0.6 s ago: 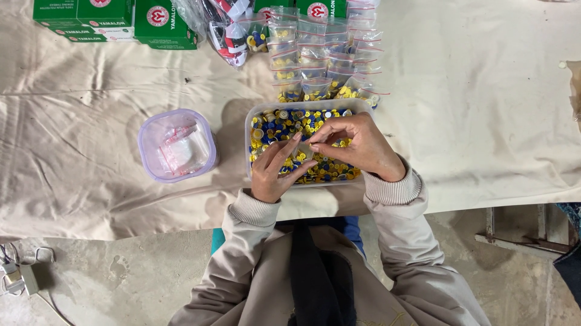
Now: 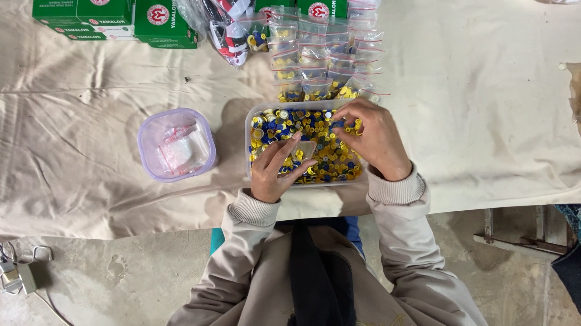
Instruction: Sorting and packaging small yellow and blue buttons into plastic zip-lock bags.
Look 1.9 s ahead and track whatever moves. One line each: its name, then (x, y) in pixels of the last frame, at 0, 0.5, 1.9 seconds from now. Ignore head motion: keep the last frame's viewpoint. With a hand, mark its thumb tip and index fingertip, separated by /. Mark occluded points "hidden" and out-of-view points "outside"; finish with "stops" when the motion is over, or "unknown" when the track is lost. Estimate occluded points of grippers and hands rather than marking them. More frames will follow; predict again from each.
right hand: (336, 128)/(332, 119) (304, 173)/(304, 161) (317, 154)/(311, 146)

